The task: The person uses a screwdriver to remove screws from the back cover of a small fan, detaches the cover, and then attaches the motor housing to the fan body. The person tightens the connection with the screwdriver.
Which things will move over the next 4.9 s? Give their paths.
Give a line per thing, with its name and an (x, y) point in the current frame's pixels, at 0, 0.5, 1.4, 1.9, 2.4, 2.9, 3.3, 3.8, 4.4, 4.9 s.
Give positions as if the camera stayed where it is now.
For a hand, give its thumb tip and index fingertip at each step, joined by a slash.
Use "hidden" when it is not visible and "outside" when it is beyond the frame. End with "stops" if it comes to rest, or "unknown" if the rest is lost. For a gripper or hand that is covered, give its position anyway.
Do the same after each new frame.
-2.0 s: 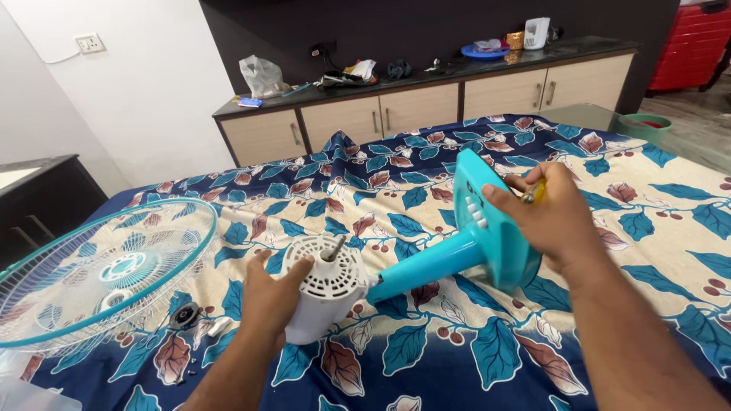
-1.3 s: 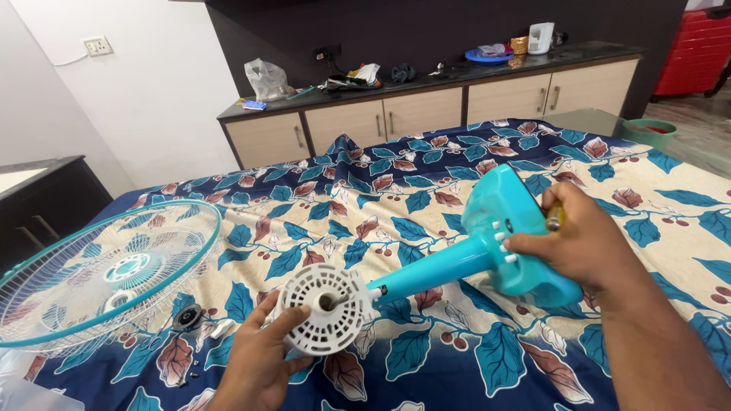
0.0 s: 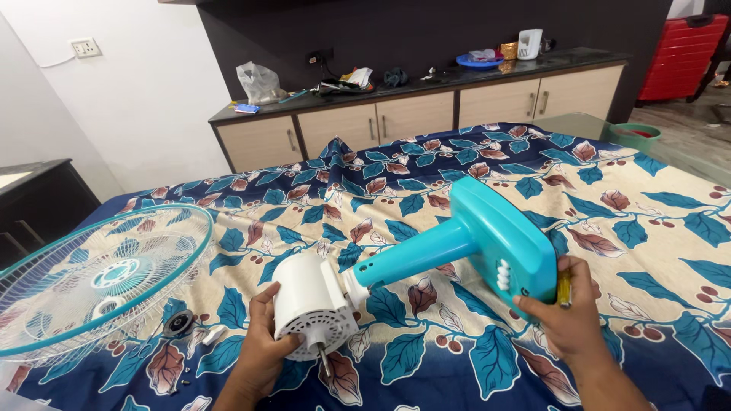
teal fan body with white motor housing: (418, 253) (416, 256) (416, 255) (412, 252) (429, 248) (433, 247) stops
yellow-handled screwdriver: (564, 289) (594, 310) (465, 327) (427, 263) (367, 232) (365, 225) (362, 229) (357, 241) (357, 238) (363, 240)
left hand: (297, 341)/(277, 286) (292, 341)/(270, 283) (385, 302)/(387, 288) (389, 306)/(376, 278) (391, 304)/(389, 280) (391, 305)/(385, 281) stops
right hand: (518, 300)/(551, 268) (547, 291)/(591, 284) (440, 320)/(439, 319) (404, 269)/(433, 254) (354, 249)/(360, 204) (350, 234)/(355, 200) (345, 238)/(348, 200) (347, 236)/(347, 217) (341, 236)/(346, 218) (351, 236)/(359, 221)

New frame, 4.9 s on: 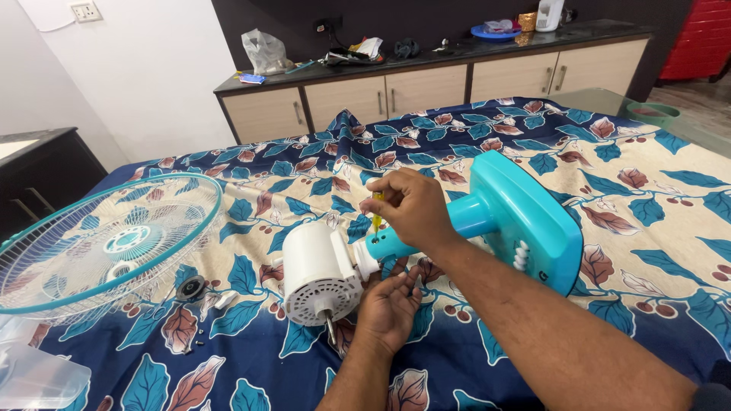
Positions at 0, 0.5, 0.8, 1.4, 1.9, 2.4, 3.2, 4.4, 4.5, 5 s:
yellow-handled screwdriver: (377, 210) (368, 215) (377, 218) (381, 212) (372, 219) (379, 211) (379, 209) (373, 208) (362, 215) (371, 205)
left hand: (402, 277)/(391, 251) (401, 275)/(395, 253) (401, 276)/(397, 256) (401, 274)/(395, 255) (401, 273)/(397, 254) (401, 274)/(393, 251) (399, 274)/(392, 254) (401, 272)/(406, 262) stops
right hand: (364, 206)/(373, 191) (356, 203)/(353, 188) (362, 209)/(364, 195) (367, 210)/(374, 196) (363, 208)/(355, 191) (373, 208)/(369, 187) (372, 213)/(369, 188) (360, 214)/(368, 190) (348, 230)/(352, 202) (356, 215)/(368, 186)

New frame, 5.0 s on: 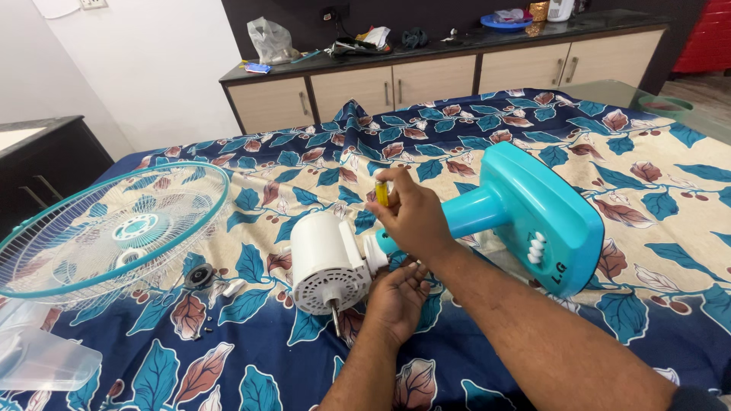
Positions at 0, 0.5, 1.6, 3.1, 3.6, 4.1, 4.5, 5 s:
right hand: (366, 206)/(379, 177) (379, 200)/(385, 170) (366, 200)/(362, 174) (368, 197)/(379, 171) (373, 199)/(383, 166) (376, 198)/(381, 173) (374, 197)/(390, 176) (381, 193)/(387, 172)

